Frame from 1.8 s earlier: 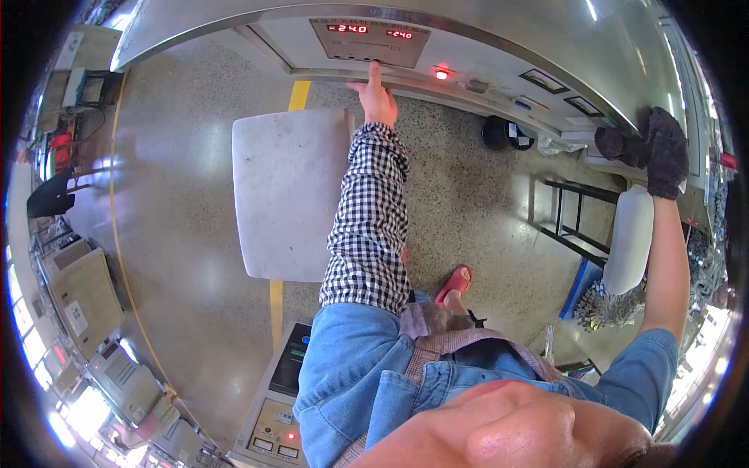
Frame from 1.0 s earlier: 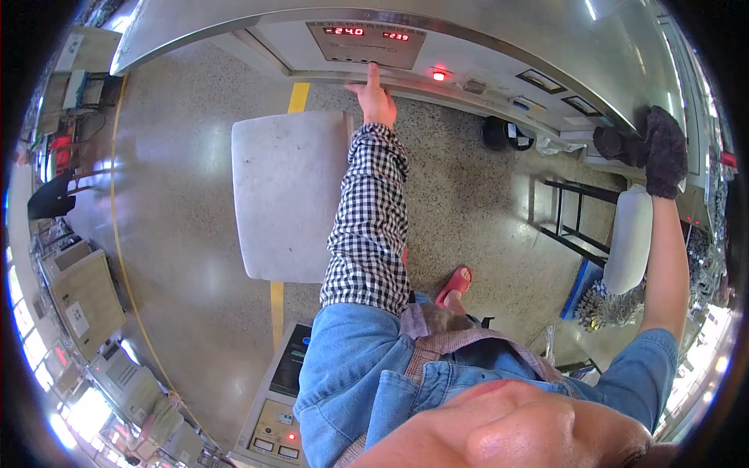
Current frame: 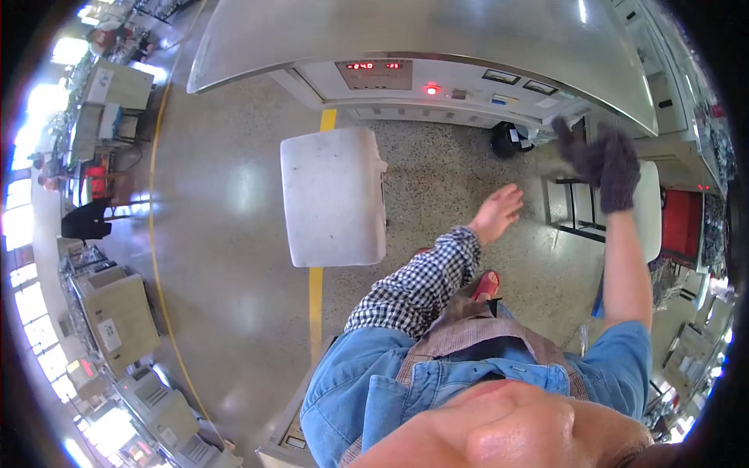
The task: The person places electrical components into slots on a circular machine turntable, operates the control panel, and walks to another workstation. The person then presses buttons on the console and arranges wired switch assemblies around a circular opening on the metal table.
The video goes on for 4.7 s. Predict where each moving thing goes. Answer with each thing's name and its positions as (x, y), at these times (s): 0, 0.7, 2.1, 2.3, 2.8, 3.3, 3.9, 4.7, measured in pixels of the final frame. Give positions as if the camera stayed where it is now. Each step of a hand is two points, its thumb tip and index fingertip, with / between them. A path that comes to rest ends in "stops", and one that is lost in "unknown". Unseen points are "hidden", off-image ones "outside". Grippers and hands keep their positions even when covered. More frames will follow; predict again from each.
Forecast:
left hand: (508, 192)/(512, 184) (549, 234)/(545, 234) (677, 306)/(674, 304) (683, 301)/(678, 307) (706, 262)/(707, 252) unknown
right hand: (609, 134)/(605, 127) (600, 240)/(596, 231) (670, 312)/(673, 306) (675, 306)/(678, 300) (702, 298)/(703, 292) unknown

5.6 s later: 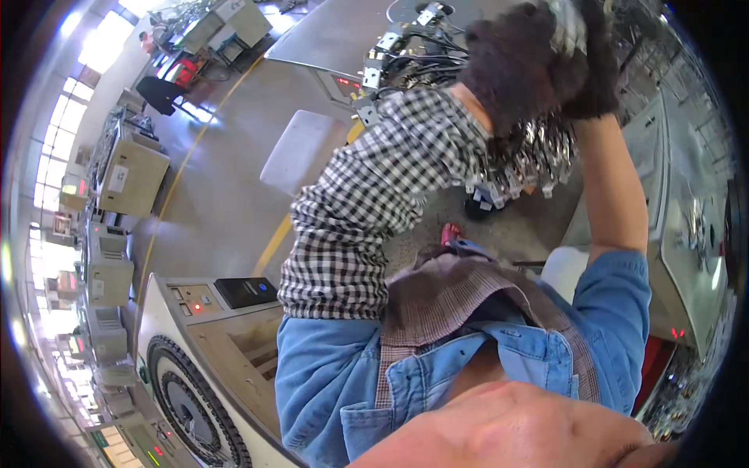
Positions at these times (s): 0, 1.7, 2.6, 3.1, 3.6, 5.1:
large bundle of wired switch assemblies: (503, 135) (432, 37) (349, 19) (352, 22) (350, 22) (440, 35)
bundle of wired switch assemblies: hidden (527, 78) (506, 15) outside outside outside
left hand: (570, 72)/(551, 30) outside outside outside outside outside
right hand: (580, 4)/outside (605, 23)/(595, 18) outside (451, 5)/(452, 7) outside outside

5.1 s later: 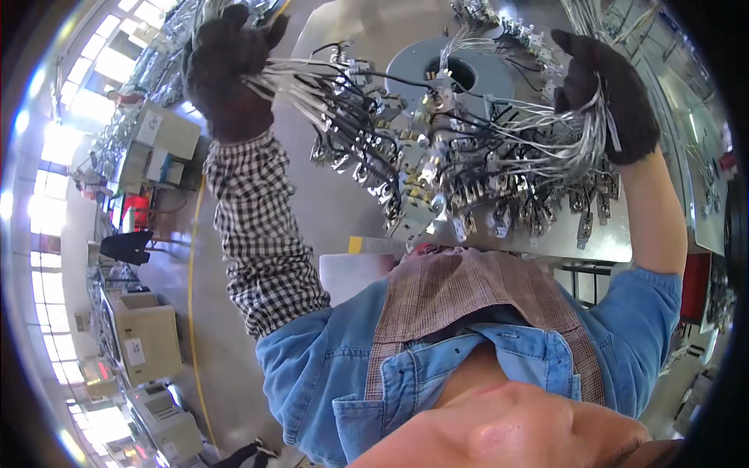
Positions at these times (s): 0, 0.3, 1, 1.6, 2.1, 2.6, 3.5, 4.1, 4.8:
large bundle of wired switch assemblies: (532, 152) (570, 189) (591, 166) (598, 147) (617, 192) (610, 173) (600, 234) (600, 237) (577, 154)
bundle of wired switch assemblies: (339, 111) (397, 88) (307, 136) (346, 45) (366, 62) stops
left hand: (198, 41)/(219, 48) outside (347, 55)/(353, 50) (426, 93)/(420, 78) (665, 187)/(667, 121) (633, 115)/(646, 103) (659, 234)/(685, 216) (656, 128)/(673, 142) (580, 12)/(589, 30)
right hand: (588, 41)/(548, 35) (648, 103)/(599, 84) (663, 92)/(640, 81) (667, 75)/(630, 64) (671, 140)/(665, 111) (613, 181)/(666, 147) (652, 253)/(668, 230) (646, 243)/(668, 226) (718, 300)/(705, 308)

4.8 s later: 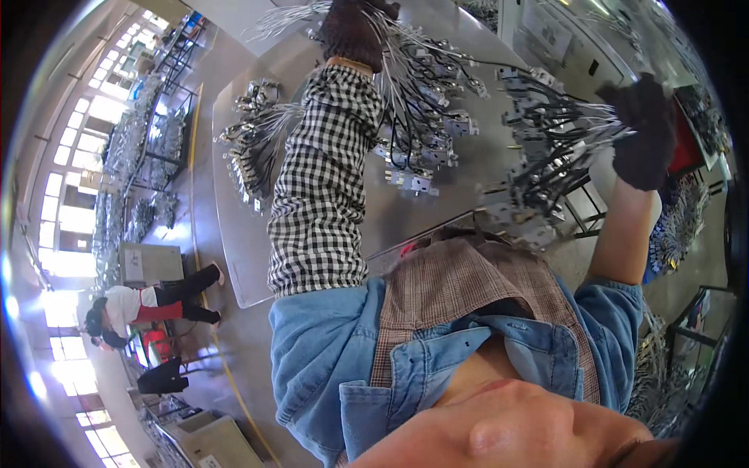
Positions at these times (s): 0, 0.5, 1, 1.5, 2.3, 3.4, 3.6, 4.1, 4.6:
large bundle of wired switch assemblies: (415, 94) (344, 105) (313, 115) (312, 125) (301, 156) (339, 238) stops
bundle of wired switch assemblies: (556, 146) (518, 102) (492, 104) (469, 109) (530, 100) (529, 110) (524, 110) (475, 62) hidden
left hand: outside (267, 6)/(279, 3) (181, 77)/(187, 79) (182, 101)/(196, 94) (236, 118)/(255, 109) (341, 84)/(332, 69) (323, 69)/(316, 63) (322, 109)/(285, 84) (360, 86)/(337, 65)
right hand: (650, 90)/(644, 111) (534, 11)/(521, 11) (457, 4)/(455, 17) (430, 10)/(421, 14) (497, 17)/(498, 11) (464, 45)/(459, 36) (430, 52)/(422, 41) (403, 129)/(401, 125) outside

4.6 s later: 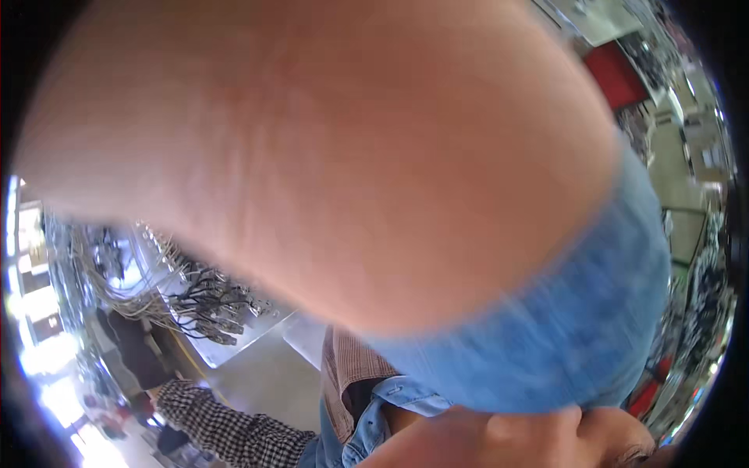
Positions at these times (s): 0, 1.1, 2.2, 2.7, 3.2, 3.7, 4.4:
large bundle of wired switch assemblies: (205, 304) (116, 159) (324, 158) (273, 184) (211, 144) stops
left hand: (162, 211)/(145, 171) (41, 142)/(45, 124) (206, 150)/(207, 139) (178, 161)/(170, 136) (134, 148)/(116, 121) outside outside
right hand: (154, 79)/(159, 51) (63, 115)/(68, 92) (219, 126)/(217, 119) (189, 147)/(167, 146) (540, 112)/(539, 83) (601, 136)/(600, 125) outside

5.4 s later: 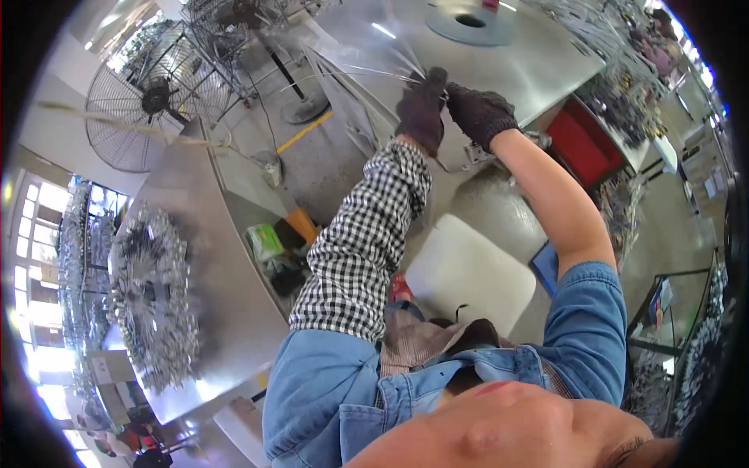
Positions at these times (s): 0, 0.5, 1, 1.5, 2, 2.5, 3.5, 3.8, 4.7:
small bunch of wired switches: (451, 117) (490, 322) (437, 373) (379, 428) (327, 408) (325, 430) (357, 362) (366, 354) (355, 425)
left hand: (445, 93)/(437, 74) (539, 283)/(551, 257) (472, 354)/(478, 325) (385, 409)/(386, 395) (341, 422)/(342, 412) (349, 426)/(355, 416) (384, 367)/(382, 360) (387, 360)/(385, 351) (281, 425)/(284, 414)
right hand: (455, 101)/(449, 90) (557, 280)/(558, 233) (446, 363)/(429, 348) (316, 462)/(307, 435) outside/(247, 466) (258, 456)/(247, 436) (361, 379)/(354, 369) (356, 375)/(354, 363) (341, 419)/(338, 413)

